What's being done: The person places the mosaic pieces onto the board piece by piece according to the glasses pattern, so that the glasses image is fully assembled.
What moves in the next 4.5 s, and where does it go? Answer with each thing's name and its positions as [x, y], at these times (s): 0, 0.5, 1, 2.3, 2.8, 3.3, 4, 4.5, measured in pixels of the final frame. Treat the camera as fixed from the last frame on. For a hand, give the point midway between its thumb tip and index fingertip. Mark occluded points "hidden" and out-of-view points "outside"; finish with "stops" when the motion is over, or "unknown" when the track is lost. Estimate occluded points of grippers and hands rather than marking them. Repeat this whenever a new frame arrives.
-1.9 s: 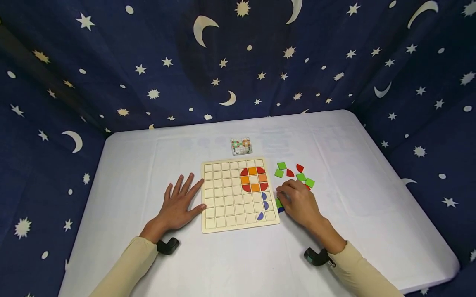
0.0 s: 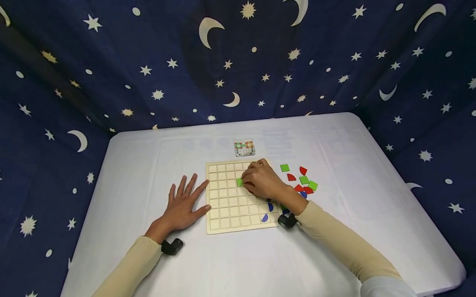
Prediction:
green square tile: [285, 167] [283, 168] [282, 169] [232, 183] stops
red quarter-circle tile: [291, 177] [291, 177] [291, 177] [291, 177] [291, 178] [291, 178] [241, 168] [229, 175]
right hand: [243, 185] [271, 174] [282, 171] [235, 186] [273, 175] [290, 180] [242, 168] [231, 175]

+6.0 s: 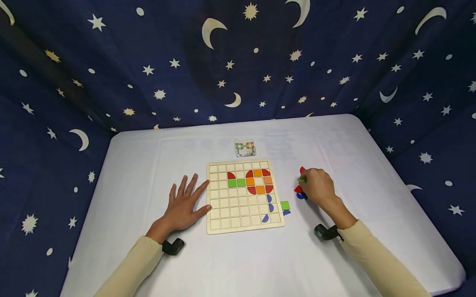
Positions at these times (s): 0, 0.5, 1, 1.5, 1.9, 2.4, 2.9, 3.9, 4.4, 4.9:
green square tile: [303, 179] [259, 173] [222, 175] stops
red quarter-circle tile: [302, 170] [302, 170] [302, 170] [302, 170] [302, 170] [293, 169] [284, 168] [214, 177] stops
right hand: [302, 183] [257, 174] [220, 177] [223, 178] [239, 176] [290, 168] [283, 170] [213, 175] [218, 176] [212, 178]

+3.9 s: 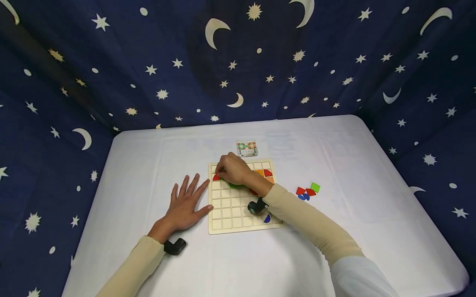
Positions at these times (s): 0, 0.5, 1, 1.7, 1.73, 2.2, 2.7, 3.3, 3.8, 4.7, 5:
green square tile: [287, 206] [287, 206] [287, 206] [287, 206] [287, 206] [287, 206] [287, 206] [287, 193] [238, 190] [215, 184] [215, 184]
right hand: [215, 176] [220, 177] [214, 178] [220, 177] [222, 177] [262, 186] [283, 204] [283, 196] [236, 193] [223, 189] [247, 189]

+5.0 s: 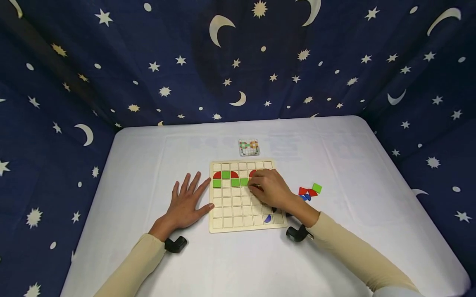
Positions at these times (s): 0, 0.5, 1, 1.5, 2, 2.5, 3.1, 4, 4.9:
red quarter-circle tile: [303, 191] [303, 191] [301, 190] [268, 188] [220, 193] stops
green square tile: [317, 188] [314, 190] [311, 193] [316, 197] [316, 197] [316, 197] [316, 197] [315, 197] [242, 186]
right hand: [249, 188] [303, 189] [301, 193] [268, 190] [221, 193] [216, 195] [247, 193] [314, 200] [240, 188]

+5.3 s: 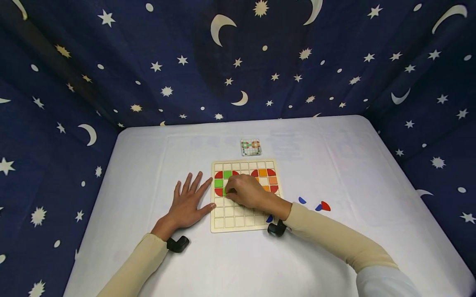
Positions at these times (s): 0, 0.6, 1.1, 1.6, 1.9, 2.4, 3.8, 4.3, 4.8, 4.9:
red quarter-circle tile: [326, 206] [326, 206] [326, 206] [324, 208] [322, 209] [320, 211] [241, 188] [238, 193] stops
blue semicircle tile: [319, 208] [319, 208] [319, 208] [319, 207] [320, 207] [307, 207] stops
right hand: [226, 197] [226, 197] [251, 198] [293, 198] [314, 204] [317, 211] [244, 186] [240, 191] [236, 193] [237, 193]

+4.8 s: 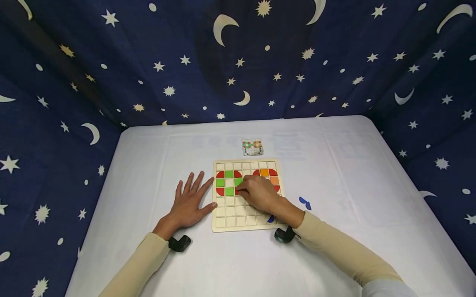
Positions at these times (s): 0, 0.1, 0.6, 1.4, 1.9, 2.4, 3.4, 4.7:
blue semicircle tile: [302, 200] [302, 200] [302, 201] [303, 203] [247, 196] [223, 197] [224, 200] [225, 201]
right hand: [237, 193] [238, 193] [276, 199] [301, 205] [247, 200] [222, 202] [223, 206] [256, 208]

